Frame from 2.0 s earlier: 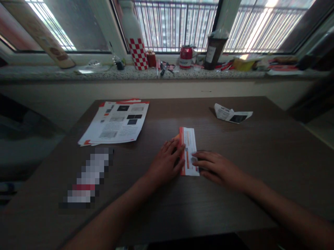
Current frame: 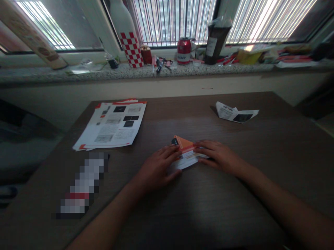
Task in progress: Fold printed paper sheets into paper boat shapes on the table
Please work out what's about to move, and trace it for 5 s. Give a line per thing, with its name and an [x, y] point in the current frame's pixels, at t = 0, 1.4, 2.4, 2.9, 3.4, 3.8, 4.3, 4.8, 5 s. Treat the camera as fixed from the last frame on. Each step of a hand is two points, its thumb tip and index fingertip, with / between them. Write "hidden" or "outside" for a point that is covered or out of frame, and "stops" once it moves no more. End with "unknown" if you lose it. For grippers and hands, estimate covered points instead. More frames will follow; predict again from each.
orange and white folded paper: [186, 153] [185, 151] [187, 154] [182, 149] [182, 147] [184, 157] [185, 157] [185, 155] [185, 153]
left hand: [179, 172]/[184, 154] [168, 149]/[166, 142] [184, 180]/[192, 168] [182, 169]/[184, 154] [182, 167]/[181, 151] [183, 177]/[184, 156] [182, 175]/[186, 158] [181, 167]/[185, 158] [182, 170]/[186, 158]
right hand: [200, 160]/[193, 152] [206, 145]/[205, 145] [204, 146]/[202, 141] [199, 161]/[191, 152] [198, 166]/[187, 158] [200, 168]/[191, 155] [200, 171]/[190, 157] [199, 172]/[190, 160] [199, 163]/[192, 161]

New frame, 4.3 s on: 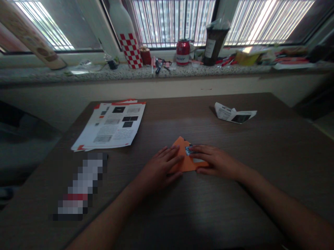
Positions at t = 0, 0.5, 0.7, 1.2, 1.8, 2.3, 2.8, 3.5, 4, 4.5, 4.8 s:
orange and white folded paper: [184, 158] [184, 155] [184, 153] [185, 151] [185, 150] [185, 150] [183, 153] [188, 157] stops
left hand: [180, 175]/[185, 159] [180, 168]/[184, 158] [181, 171]/[184, 159] [174, 161]/[178, 157] [172, 158]/[180, 154] [175, 164]/[183, 156] [185, 172]/[184, 159] [186, 178]/[191, 164] [191, 177]/[192, 162] [192, 176]/[194, 155] [192, 177]/[193, 155]
right hand: [198, 172]/[189, 157] [198, 172]/[189, 160] [197, 164]/[190, 161] [199, 156]/[194, 153] [196, 152]/[192, 151] [196, 154]/[192, 150] [195, 164]/[187, 155] [197, 165]/[188, 158] [197, 163]/[187, 156] [196, 155]/[187, 145] [194, 151]/[186, 140]

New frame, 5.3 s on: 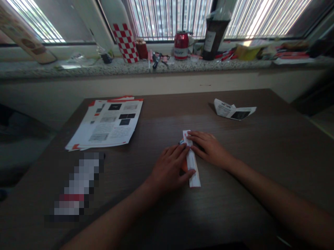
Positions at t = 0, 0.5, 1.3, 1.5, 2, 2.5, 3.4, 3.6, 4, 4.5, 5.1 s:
left hand: [193, 172]/[191, 149] [194, 173]/[191, 151] [189, 165]/[191, 149] stops
right hand: [192, 148]/[185, 138] [192, 149]/[186, 138] [191, 153]/[186, 138] [191, 154]/[186, 137] [191, 154]/[185, 137] [191, 153]/[186, 138] [195, 156]/[187, 146] [203, 179]/[194, 171] [204, 197]/[192, 184] stops

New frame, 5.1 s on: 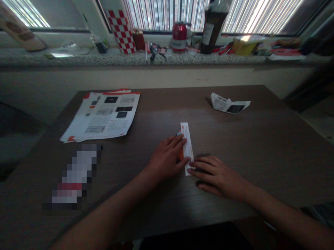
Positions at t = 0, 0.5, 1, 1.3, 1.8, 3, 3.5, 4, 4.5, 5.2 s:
right hand: [199, 186]/[188, 172] [196, 144]/[188, 132] [190, 140]/[182, 129] [189, 140]/[182, 129] [189, 140]/[182, 129] [189, 140]/[182, 129] [192, 136]/[189, 133] [191, 139]/[192, 138] [190, 134]/[191, 133] [188, 121]/[189, 122]

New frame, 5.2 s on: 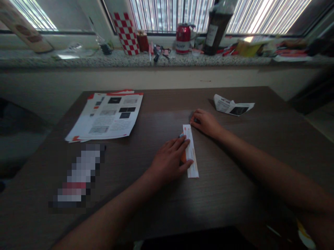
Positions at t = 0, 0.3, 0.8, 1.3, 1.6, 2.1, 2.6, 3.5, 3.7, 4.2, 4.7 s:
orange and white folded paper: [188, 149] [188, 150] [188, 149] [188, 149] [189, 149] [188, 150] [188, 150] [188, 150] [188, 150] [185, 150] [183, 141]
left hand: [192, 161]/[190, 141] [192, 161]/[190, 141] [192, 161]/[191, 141] [192, 161]/[190, 141] [192, 161]/[190, 141] [192, 161]/[190, 141] [191, 160]/[190, 141] [190, 160]/[190, 141] [190, 161]/[190, 141] [181, 158]/[190, 142] [175, 152]/[188, 146]
right hand: [191, 123]/[192, 123] [192, 128]/[194, 128] [193, 137]/[194, 135] [194, 145]/[195, 143] [195, 149]/[196, 147] [197, 163]/[198, 162] [200, 176]/[200, 174] [206, 186]/[195, 171] [210, 193]/[195, 178] [208, 174]/[196, 157] [197, 153]/[188, 142]

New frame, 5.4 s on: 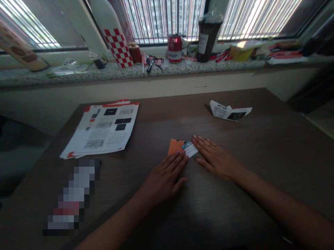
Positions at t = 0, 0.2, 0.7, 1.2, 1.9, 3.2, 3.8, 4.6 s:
left hand: [187, 180]/[189, 159] [187, 177]/[189, 158] [182, 167]/[185, 154] [181, 164]/[185, 154] [176, 159]/[181, 154] [171, 158]/[177, 153] [169, 160]/[177, 154] [170, 155]/[173, 152]
right hand: [197, 161]/[193, 141] [199, 158]/[195, 138] [199, 158]/[194, 138] [200, 156]/[193, 141] [198, 163]/[192, 151] [190, 159]/[185, 158] [193, 158]/[188, 156] [196, 155]/[191, 152]

